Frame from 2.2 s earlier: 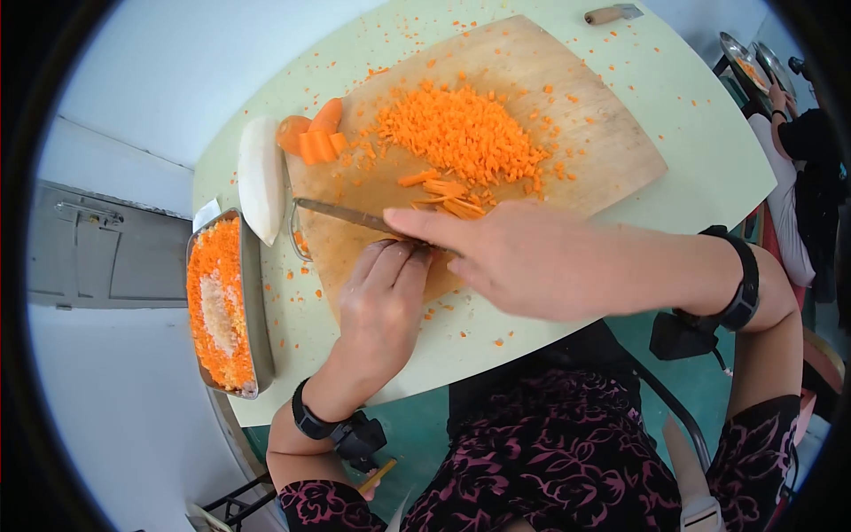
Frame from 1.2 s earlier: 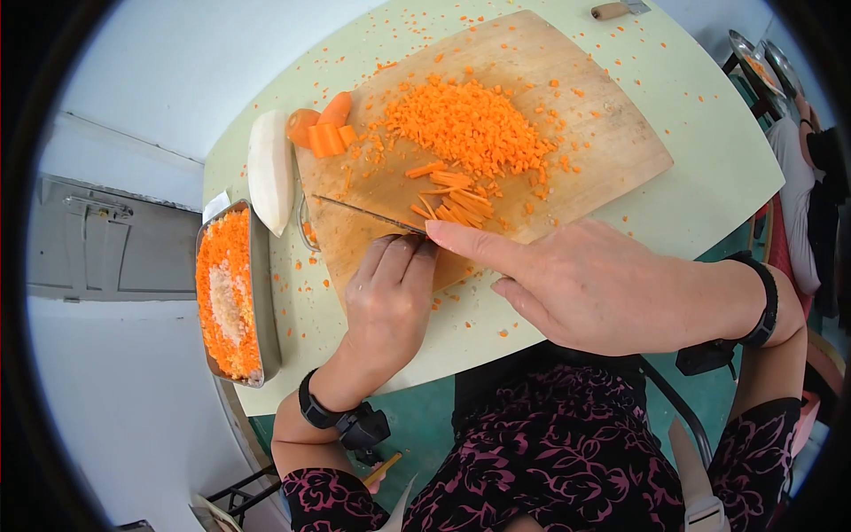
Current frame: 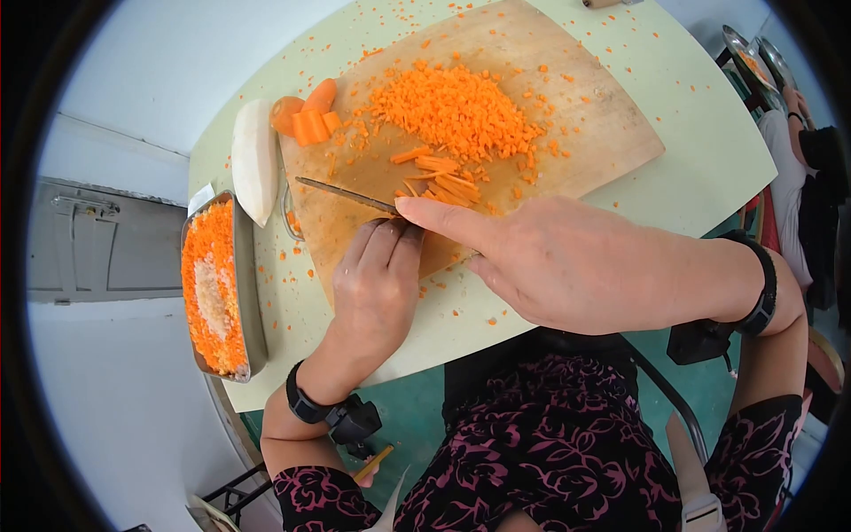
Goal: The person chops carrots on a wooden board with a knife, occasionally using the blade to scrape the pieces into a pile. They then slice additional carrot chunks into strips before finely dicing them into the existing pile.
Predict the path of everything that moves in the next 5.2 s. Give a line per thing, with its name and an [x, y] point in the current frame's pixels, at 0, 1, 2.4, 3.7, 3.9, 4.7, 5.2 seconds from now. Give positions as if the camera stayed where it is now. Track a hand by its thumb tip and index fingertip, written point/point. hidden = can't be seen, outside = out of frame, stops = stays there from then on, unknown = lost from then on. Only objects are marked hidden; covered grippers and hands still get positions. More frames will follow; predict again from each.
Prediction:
black kitchen knife with teal handle: [392, 210] [413, 160] [438, 69] [468, 53] [461, 56] [464, 54] [462, 64]
bunch of carrot strips: [410, 221] [427, 212] [379, 145] [428, 185] [428, 183] [422, 183] [420, 179]
left hand: [403, 256]/[411, 221] [408, 248]/[411, 232] [291, 123]/[360, 108] [390, 148]/[419, 134] [399, 163]/[421, 140] [420, 211]/[413, 152] [415, 190]/[409, 168]
right hand: [487, 266]/[423, 198] [471, 198]/[433, 147] [478, 70]/[457, 72] [479, 59]/[480, 68] [474, 62]/[473, 72] [478, 67]/[468, 73] [470, 75]/[456, 74]

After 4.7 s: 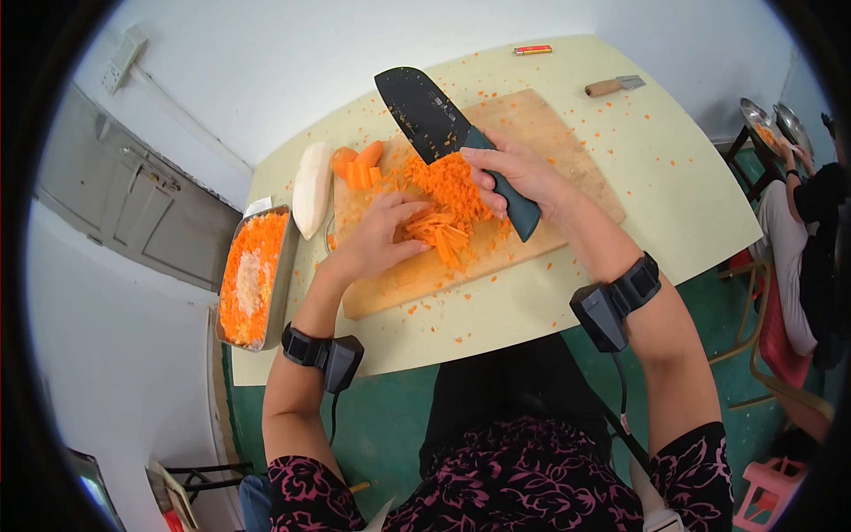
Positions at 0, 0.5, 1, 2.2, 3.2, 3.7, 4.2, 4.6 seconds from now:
bunch of carrot strips: [428, 229] [427, 226] [414, 215] [414, 210] [405, 219] [409, 212] [409, 210] [406, 221]
left hand: [423, 248]/[426, 206] [423, 233]/[420, 217] [409, 228]/[401, 214] [418, 212]/[415, 207] [405, 200]/[403, 198] [412, 219]/[408, 207] [412, 210]/[406, 205] [397, 206]/[404, 195]
right hand: [463, 151]/[461, 154] [459, 156]/[456, 154] [458, 159]/[462, 161] [457, 161]/[463, 163] [458, 165]/[465, 162] stops

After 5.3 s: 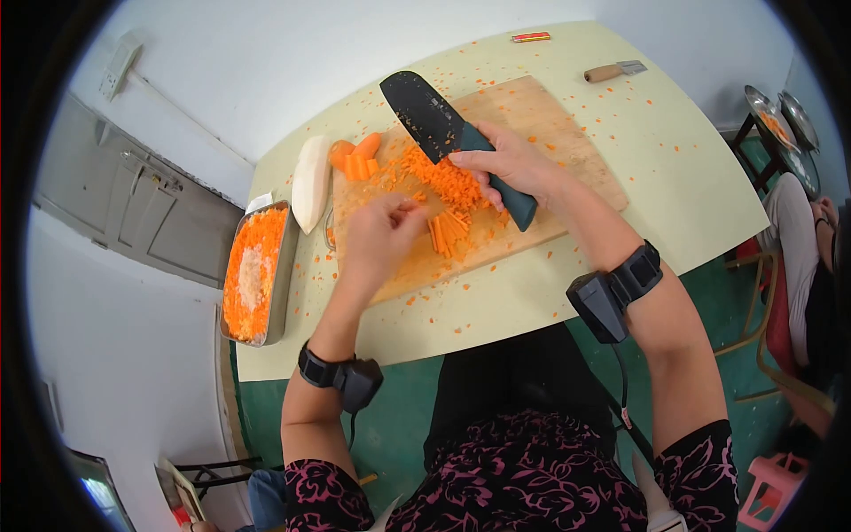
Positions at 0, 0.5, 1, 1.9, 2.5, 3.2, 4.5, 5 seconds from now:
black kitchen knife with teal handle: [457, 138] [461, 138] [462, 140] [448, 143] [437, 182] [434, 223] stops
pile of carrot strips: [448, 231] [449, 221] [411, 234] [407, 221] [410, 214] [413, 219] [408, 222] [406, 222]
left hand: [420, 213]/[406, 204] [452, 230]/[439, 207] [405, 249]/[405, 216] [399, 233]/[380, 199] [407, 228]/[389, 198] [411, 230]/[386, 200] [407, 237]/[383, 203] [402, 233]/[387, 209]
right hand: [451, 158]/[460, 154] [451, 157]/[458, 153] [452, 158]/[458, 151] [449, 165]/[458, 158] [454, 205]/[451, 191] [461, 257]/[457, 227] [464, 249]/[457, 230] [472, 254]/[465, 206]

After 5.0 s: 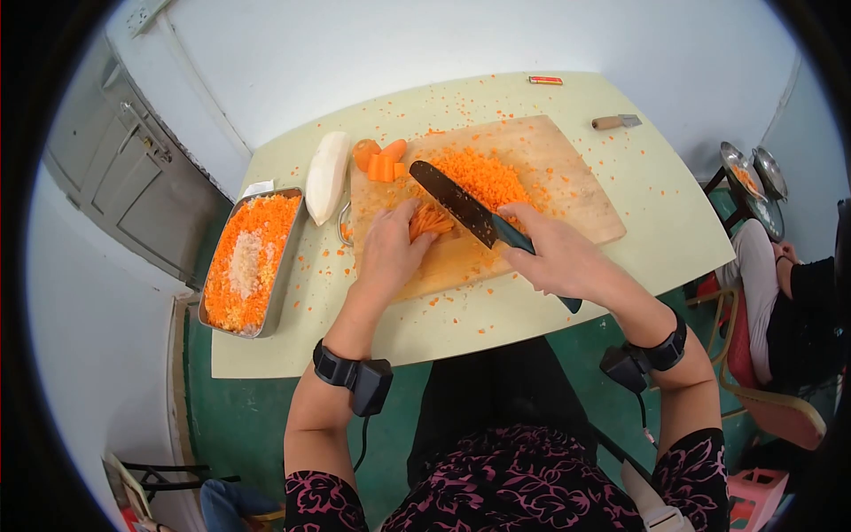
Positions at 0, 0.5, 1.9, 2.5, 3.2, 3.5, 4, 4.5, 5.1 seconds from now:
left hand: [429, 235]/[417, 211] [426, 236]/[421, 218] [427, 233]/[421, 221] [428, 231]/[422, 218] [429, 231]/[429, 225] [427, 230]/[426, 225] [428, 237]/[429, 228] [426, 236]/[428, 231] [423, 228]/[424, 222]
right hand: [516, 255]/[505, 215] [532, 257]/[507, 212] [537, 259]/[511, 217] [529, 260]/[510, 219] [528, 268]/[513, 225] [528, 269]/[508, 218] [523, 270]/[502, 218] [516, 270]/[496, 221] [520, 263]/[501, 213]

